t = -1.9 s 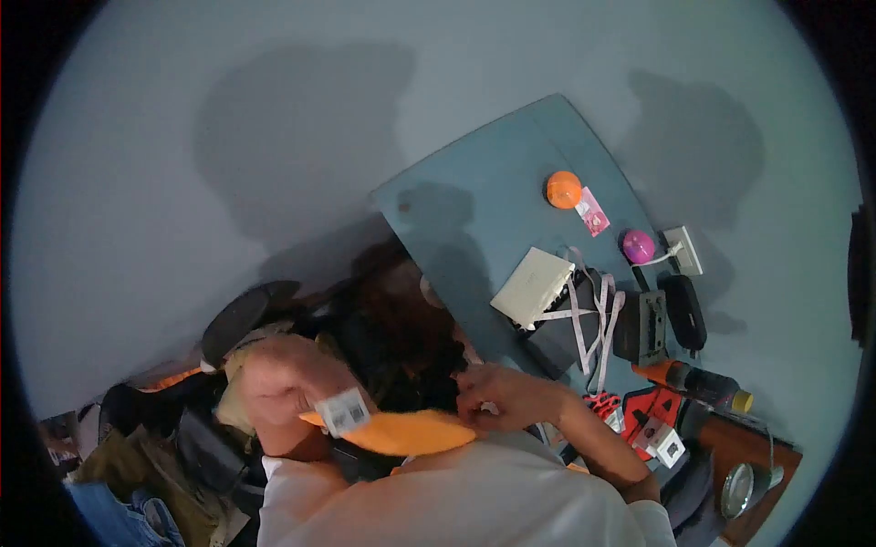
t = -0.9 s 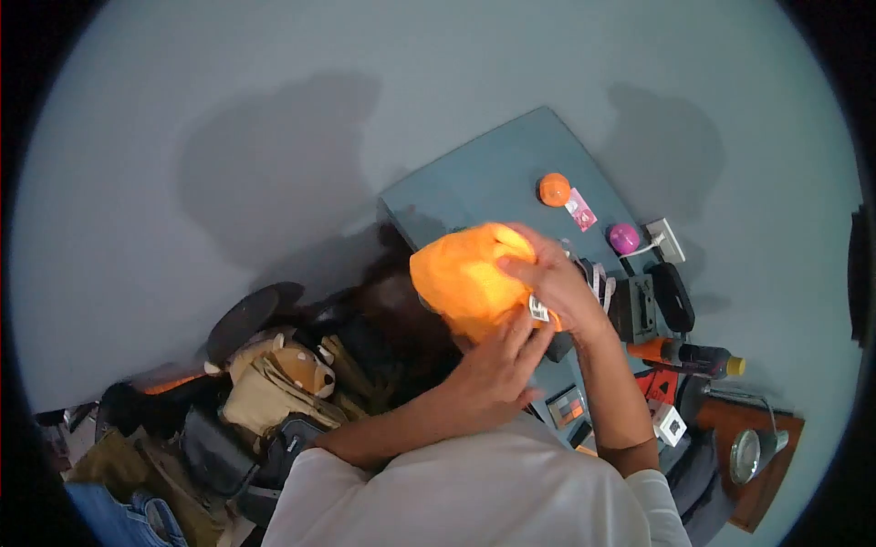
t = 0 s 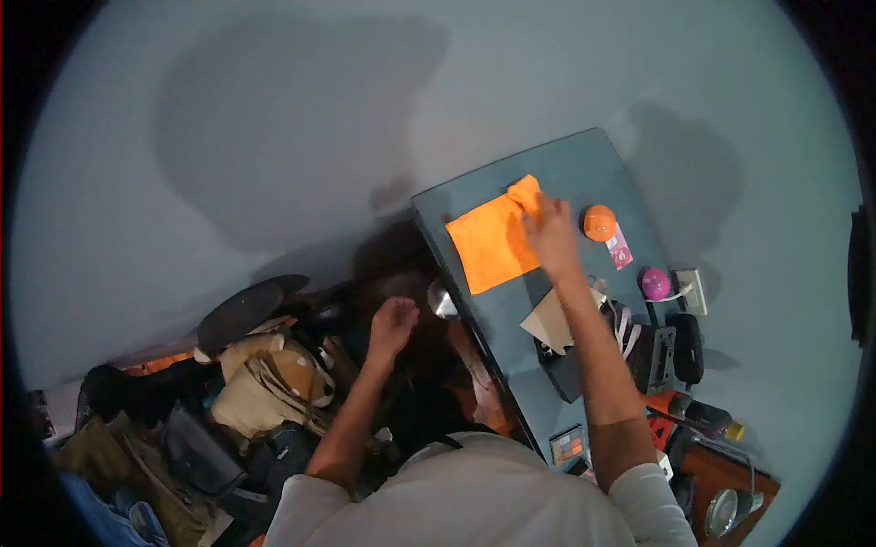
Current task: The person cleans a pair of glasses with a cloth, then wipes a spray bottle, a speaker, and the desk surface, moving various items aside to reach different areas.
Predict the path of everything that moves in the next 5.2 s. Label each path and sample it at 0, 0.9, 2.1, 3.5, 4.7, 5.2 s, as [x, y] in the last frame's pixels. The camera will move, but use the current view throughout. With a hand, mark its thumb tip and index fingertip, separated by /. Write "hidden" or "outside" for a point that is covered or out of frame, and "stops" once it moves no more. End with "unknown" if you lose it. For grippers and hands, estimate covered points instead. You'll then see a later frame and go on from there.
orange microfiber cloth: [497, 238] [503, 234] [624, 192] [520, 236] [578, 469] [626, 537]
left hand: [416, 309]/[411, 301] [424, 209]/[419, 216] [465, 203]/[468, 193] [361, 250]/[366, 244] [552, 415]/[556, 404] [621, 454]/[641, 448]
right hand: [528, 212]/[541, 190] [481, 233]/[497, 204] [613, 187]/[625, 170] [495, 238]/[512, 208] [580, 479]/[577, 472] outside/[648, 524]

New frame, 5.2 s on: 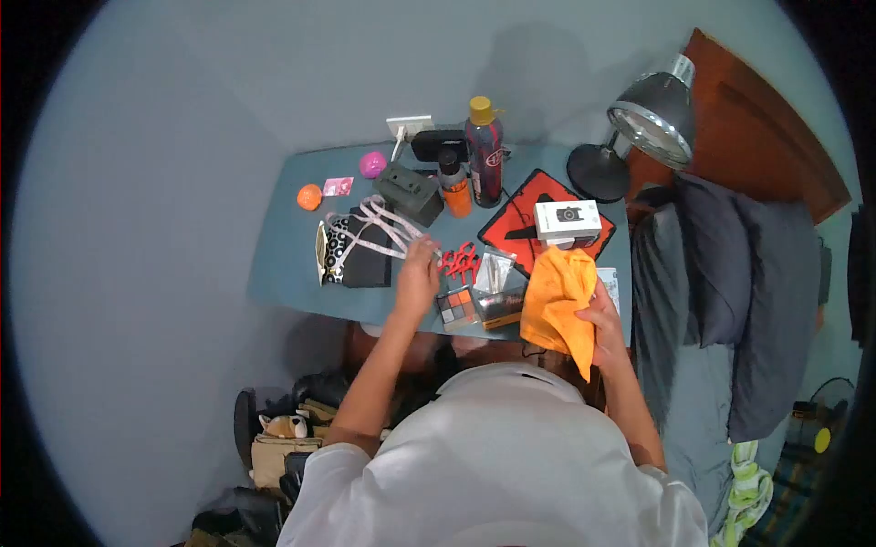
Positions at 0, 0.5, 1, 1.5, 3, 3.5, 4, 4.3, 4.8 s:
orange microfiber cloth: [560, 304] [602, 316] [620, 119] [359, 322] [365, 297] [343, 254] [463, 255] [512, 281] [513, 283]
tall gray gas can with yellow cap: [485, 153] [488, 154] [459, 24] [151, 299] [213, 288] [195, 224] [261, 145] stops
left hand: [434, 262]/[438, 239] [504, 147]/[471, 121] [511, 24]/outside [43, 365]/[62, 251] [189, 292]/[148, 293] [169, 222]/[148, 214] [257, 127]/[235, 131] [265, 126]/[245, 128] [296, 128]/[263, 120]
right hand: [577, 312]/[575, 264] [627, 323]/[619, 275] [595, 179]/[646, 84] [325, 313]/[309, 211] [334, 235]/[312, 248] [312, 211]/[309, 207] [471, 190]/[463, 190] [529, 210]/[531, 217] [554, 246]/[537, 232]

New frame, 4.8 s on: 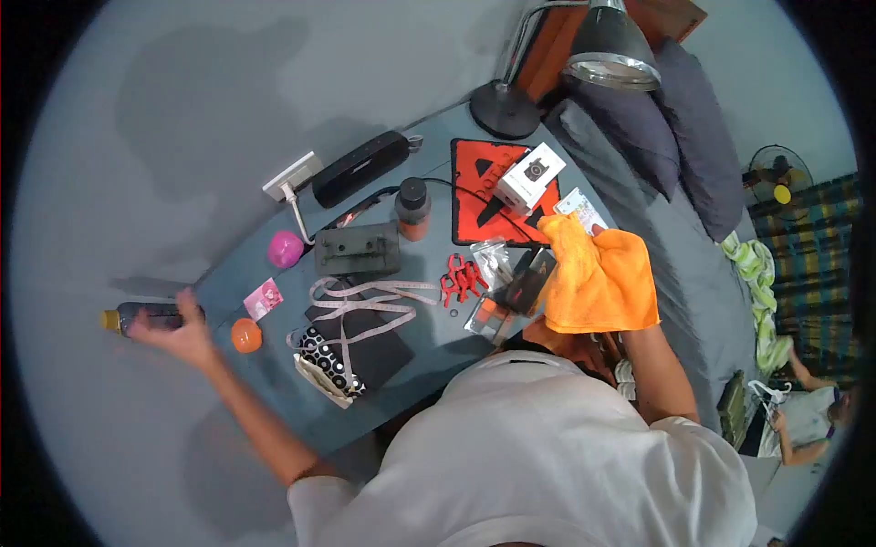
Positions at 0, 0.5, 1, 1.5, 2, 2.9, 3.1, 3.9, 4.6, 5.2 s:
orange microfiber cloth: [598, 278] [624, 235] [776, 118] [760, 249] [726, 232] [346, 411] [372, 420] [506, 501] [521, 525] [561, 502]
orange and gray spray can with black cap: [412, 209] [415, 209] [666, 16] [776, 221] [723, 181] [431, 371] [411, 412] [502, 502] outside [541, 530]
left hand: [183, 282]/[138, 305] [437, 210]/[414, 179] [757, 81]/[726, 59] [812, 232]/[807, 182] [749, 224]/[750, 159] [416, 366]/[335, 333] [417, 431]/[319, 406] [545, 493]/[499, 531] outside [607, 533]/outside
right hand: [611, 224]/[584, 218] [638, 175]/[595, 177] unknown

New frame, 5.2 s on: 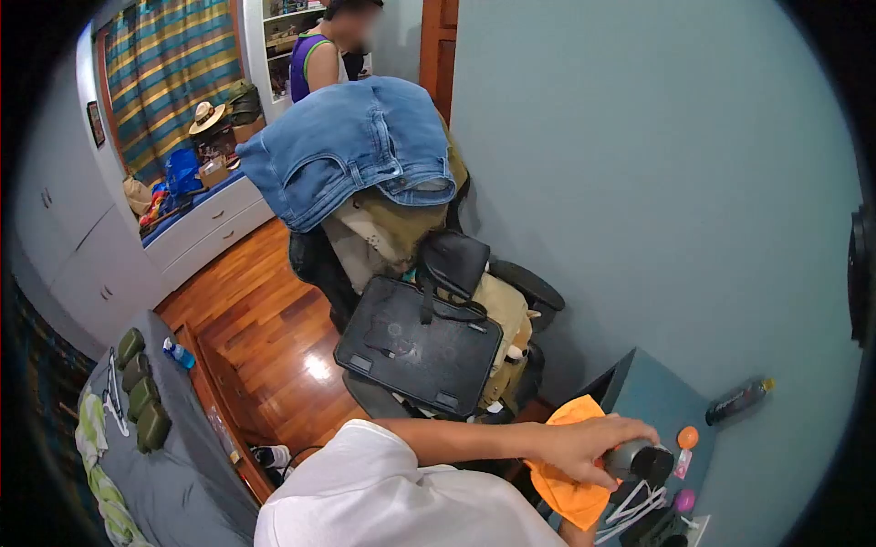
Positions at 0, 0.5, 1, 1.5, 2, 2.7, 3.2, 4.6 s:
orange microfiber cloth: [572, 472] [603, 500] [612, 465] [619, 468] [650, 483] outside outside outside
orange and gray spray can with black cap: [623, 461] [636, 461] [563, 471] [553, 433] [644, 432] [731, 392] [727, 398] [720, 398]
left hand: [612, 483]/[656, 433] [624, 492]/[659, 444] [591, 484]/[607, 464] [590, 475]/[613, 451] [639, 456]/[663, 421] [735, 401]/[738, 388] [731, 407]/[736, 393] [663, 517]/[672, 546]
right hand: [604, 438]/[613, 416] [617, 446]/[630, 422] [629, 455]/[635, 446] [652, 434]/[649, 420] [671, 467]/[669, 455] outside outside outside

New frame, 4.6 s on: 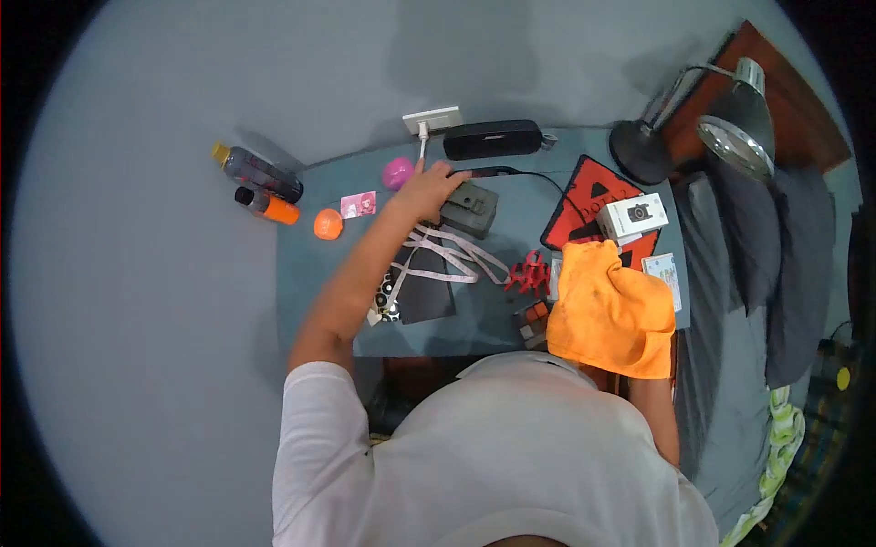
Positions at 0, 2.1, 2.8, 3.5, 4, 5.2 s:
orange microfiber cloth: [610, 312] [532, 269] [449, 223] hidden hidden [529, 319]
dark green miniature ammo box: [463, 206] [480, 293] [398, 227] [308, 179] stops
orange plastic ball: [327, 224] [327, 224] [327, 224] [327, 224] [330, 227] [518, 326]
left hand: [436, 210]/[468, 165] [451, 332]/[452, 264] [378, 264]/[349, 212] [308, 189]/[285, 179] [321, 209]/[294, 190] [506, 379]/[499, 351]
right hand: [640, 280]/[623, 271] [483, 254]/[462, 232] [434, 197]/[421, 174] unknown

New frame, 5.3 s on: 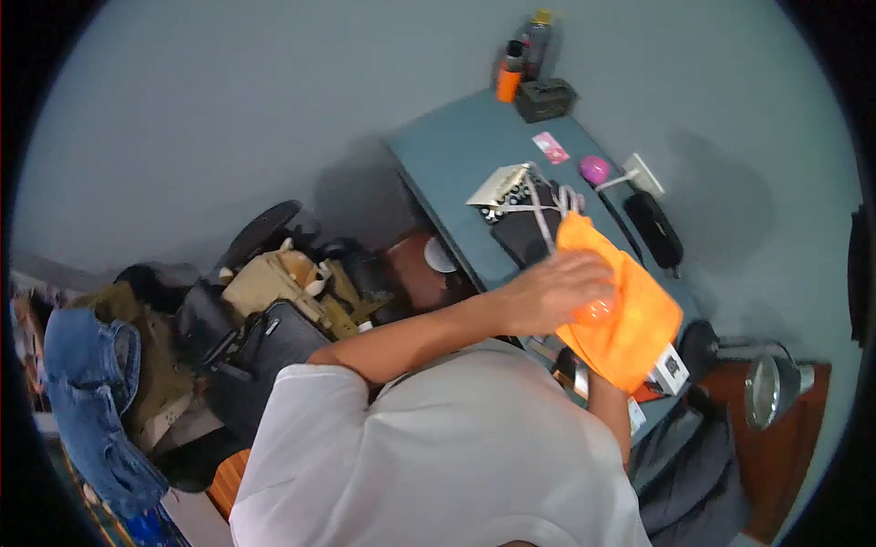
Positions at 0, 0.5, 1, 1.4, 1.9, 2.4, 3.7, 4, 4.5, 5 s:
orange microfiber cloth: [623, 312] [598, 350] [630, 334] [641, 310] [643, 275] [638, 231] [487, 147] [466, 122] [426, 163] [481, 267]
orange plastic ball: [594, 302] [591, 322] [495, 172] [521, 203] [547, 214] [538, 180] [411, 205] [387, 230] [385, 266] [395, 306]
small pink card: [550, 148] [550, 148] [550, 148] [550, 148] [550, 148] [544, 158] hidden [514, 208] stops
black and cream patterned bag with pink straps: [520, 212] [520, 212] [520, 212] [549, 236] [568, 261] stops
left hand: [578, 314]/[609, 291] [579, 342]/[603, 292] [509, 175]/[506, 161] [532, 203]/[531, 189] [551, 215]/[558, 192] [542, 177]/[547, 162] [423, 186]/[416, 175] [401, 209]/[388, 199] [400, 255]/[382, 241] [401, 308]/[385, 289]
right hand: [614, 272]/[599, 251] [607, 313]/[597, 293] [652, 306]/[630, 290] [665, 285]/[645, 269] [665, 254]/[644, 243] [624, 226]/[634, 211] [466, 135]/[490, 119] [444, 106]/[465, 90] [401, 172]/[403, 146] [469, 285]/[461, 263]

